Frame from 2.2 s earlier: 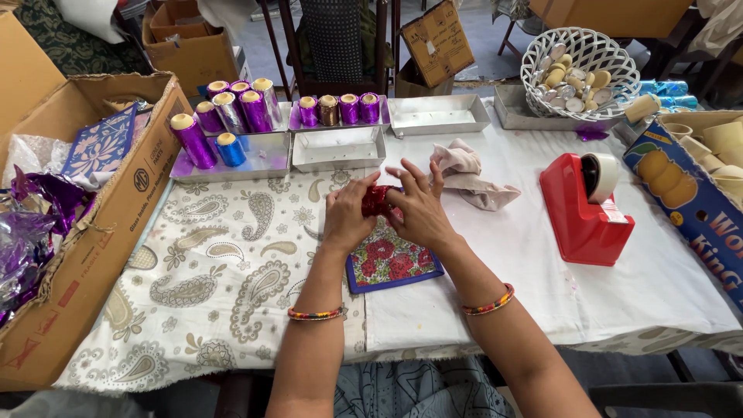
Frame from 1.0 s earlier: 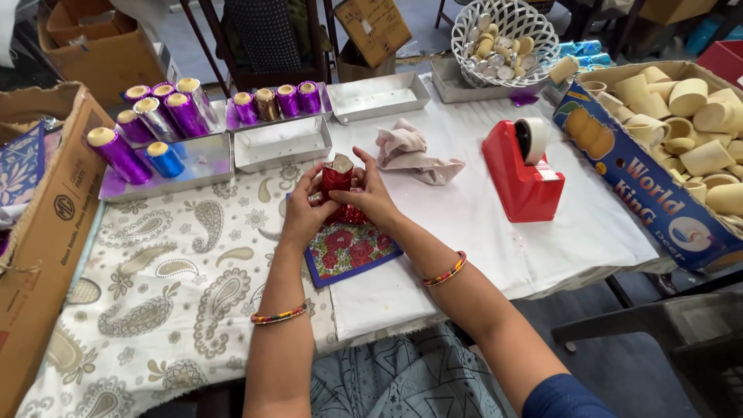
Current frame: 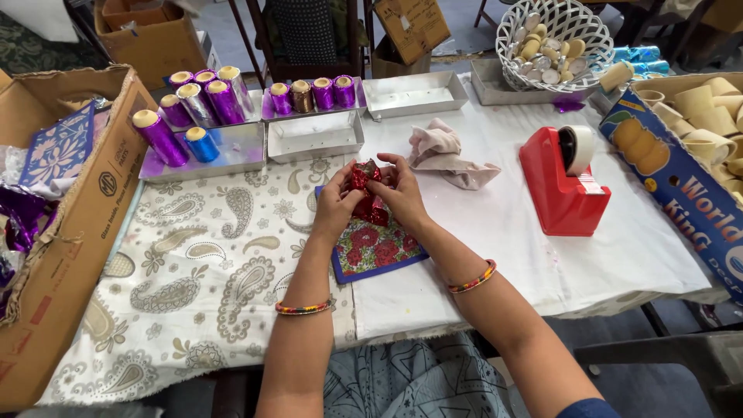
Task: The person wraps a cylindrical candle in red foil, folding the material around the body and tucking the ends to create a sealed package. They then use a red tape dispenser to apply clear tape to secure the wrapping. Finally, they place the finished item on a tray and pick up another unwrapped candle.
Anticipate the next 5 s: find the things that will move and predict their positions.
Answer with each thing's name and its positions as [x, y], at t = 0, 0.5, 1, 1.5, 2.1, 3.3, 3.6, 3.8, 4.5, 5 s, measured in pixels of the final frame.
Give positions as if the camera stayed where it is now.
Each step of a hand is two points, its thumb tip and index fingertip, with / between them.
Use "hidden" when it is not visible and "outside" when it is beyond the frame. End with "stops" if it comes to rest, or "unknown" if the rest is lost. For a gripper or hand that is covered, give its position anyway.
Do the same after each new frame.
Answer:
candle wrapped in red foil: [368, 192] [358, 189] [360, 196] [363, 202] [360, 197] [360, 211] [359, 200] stops
left hand: [360, 190]/[355, 160] [349, 186]/[339, 153] [357, 180]/[325, 144] [359, 181]/[327, 145] [369, 200]/[351, 162] [363, 198]/[364, 178] stops
right hand: [370, 184]/[378, 156] [375, 175]/[375, 160] [371, 184]/[380, 159] [367, 195]/[372, 159] [368, 189]/[375, 157] [361, 188]/[361, 157] [357, 189]/[375, 144] [359, 189]/[374, 151] [359, 188]/[374, 147] [367, 190]/[366, 174]

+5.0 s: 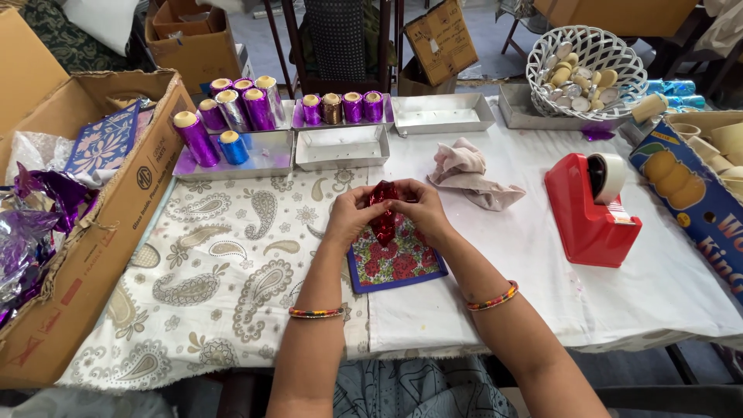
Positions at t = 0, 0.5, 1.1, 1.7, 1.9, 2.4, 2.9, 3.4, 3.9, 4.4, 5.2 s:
left hand: [388, 204]/[384, 190] [383, 208]/[385, 196] [378, 198]/[379, 191] [391, 213]/[388, 199] [387, 212]/[383, 200] [383, 212]/[370, 176] [381, 210]/[371, 190] [392, 205]/[382, 196] stops
right hand: [390, 203]/[389, 188] [387, 200]/[381, 189] [387, 203]/[397, 164] [391, 201]/[397, 163] [391, 202]/[395, 161] [389, 210]/[380, 168] [380, 208]/[371, 178] [587, 195]/[621, 182] [615, 191]/[608, 207] [613, 198]/[610, 205] [629, 217]/[625, 217]

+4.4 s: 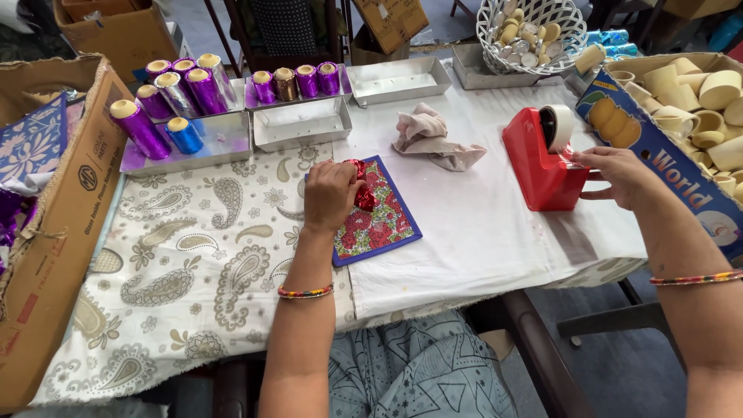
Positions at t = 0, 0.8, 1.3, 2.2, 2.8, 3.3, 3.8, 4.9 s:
left hand: [365, 182]/[354, 177] [363, 180]/[351, 177] [362, 178]/[354, 171] [361, 181]/[350, 172] [366, 178]/[346, 149] [366, 181]/[341, 144] [368, 182]/[335, 131] [362, 184]/[355, 160]
right hand: [572, 154]/[570, 161] [588, 170]/[583, 171] [569, 180]/[569, 184] [365, 139]/[362, 123] [362, 164]/[370, 127] [358, 166]/[364, 137] [356, 165]/[359, 135] [352, 174]/[361, 147]

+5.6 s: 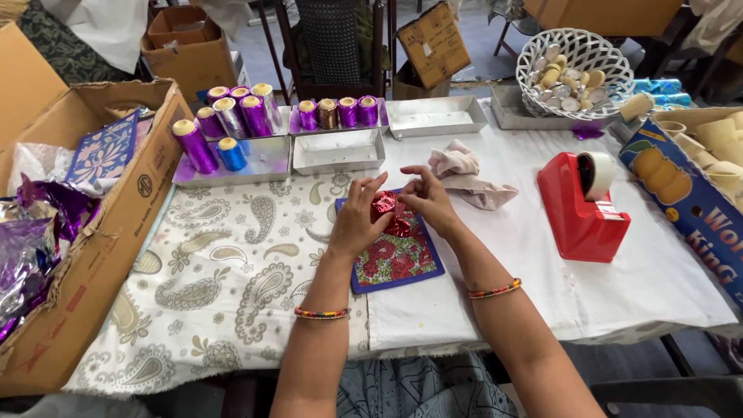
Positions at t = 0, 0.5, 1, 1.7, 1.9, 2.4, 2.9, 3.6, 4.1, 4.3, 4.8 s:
candle wrapped in red foil: [389, 212] [387, 212] [386, 216] [382, 213] [380, 208] [382, 203] [375, 195] [381, 198] [374, 192] stops
left hand: [393, 215]/[385, 174] [389, 214]/[380, 199] [395, 210]/[384, 195] [397, 213]/[368, 165] [393, 206]/[365, 162] [395, 217]/[382, 181] [370, 208]/[364, 176] [371, 199]/[371, 168] [374, 212]/[361, 177] [374, 209]/[363, 177] [372, 206]/[354, 179]
right hand: [400, 201]/[398, 173] [397, 195]/[401, 170] [400, 184]/[397, 176] [388, 197]/[399, 174] [398, 187]/[396, 180] [387, 194]/[394, 193] [386, 204]/[390, 186] [376, 211]/[374, 203] [391, 189]/[386, 176] [379, 205]/[383, 185] [400, 185]/[400, 177]

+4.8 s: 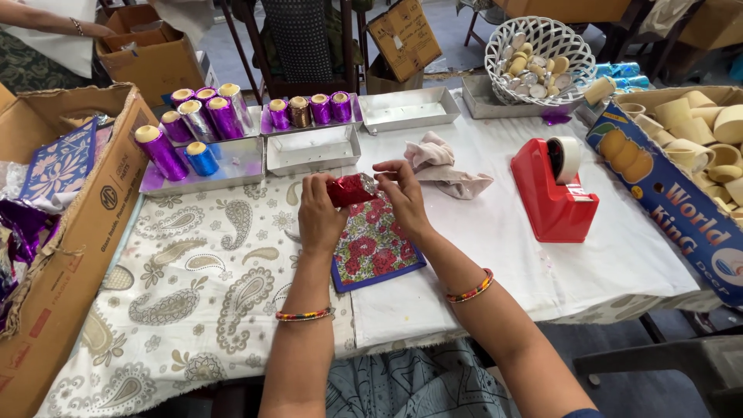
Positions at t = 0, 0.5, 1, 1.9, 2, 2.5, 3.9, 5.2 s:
left hand: [350, 203]/[330, 177] [360, 206]/[343, 178] [365, 205]/[348, 183] [366, 211]/[341, 174] [368, 216]/[348, 183] [372, 216]/[347, 172] [365, 207]/[342, 176] [369, 219]/[353, 188]
right hand: [377, 180]/[376, 173] [386, 172]/[382, 168] [386, 171]/[375, 166] [371, 196]/[372, 171] [364, 199]/[363, 182] [357, 209]/[364, 175] [380, 182]/[381, 178] [396, 166]/[402, 145]

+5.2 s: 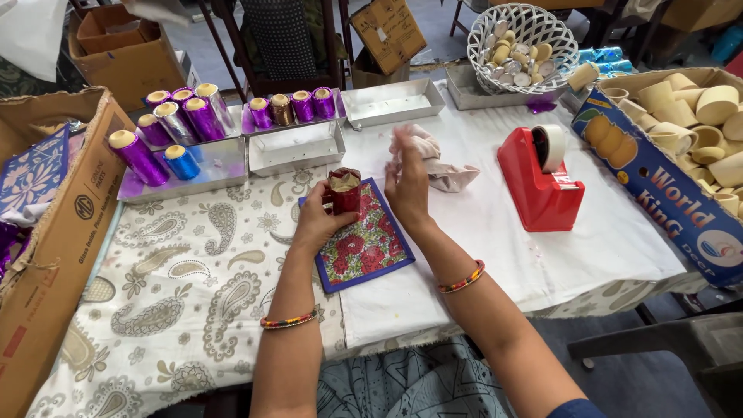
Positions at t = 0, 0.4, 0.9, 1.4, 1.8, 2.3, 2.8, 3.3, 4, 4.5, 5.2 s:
left hand: [358, 218]/[340, 187] [357, 215]/[340, 183] [350, 208]/[336, 180] [345, 204]/[338, 195] [348, 205]/[334, 190] [348, 205]/[331, 192] [344, 210]/[337, 196] [349, 207]/[335, 191] [343, 201]/[328, 190] [336, 207]/[328, 190] [345, 204]/[328, 188]
right hand: [383, 163]/[387, 141] [339, 200]/[343, 169] [350, 212]/[347, 200] [350, 206]/[348, 200] [353, 207]/[349, 199] [353, 210]/[347, 195] [353, 211]/[341, 193] [350, 205]/[342, 190] [352, 205]/[331, 189] [345, 207]/[335, 194] [348, 202]/[341, 191]

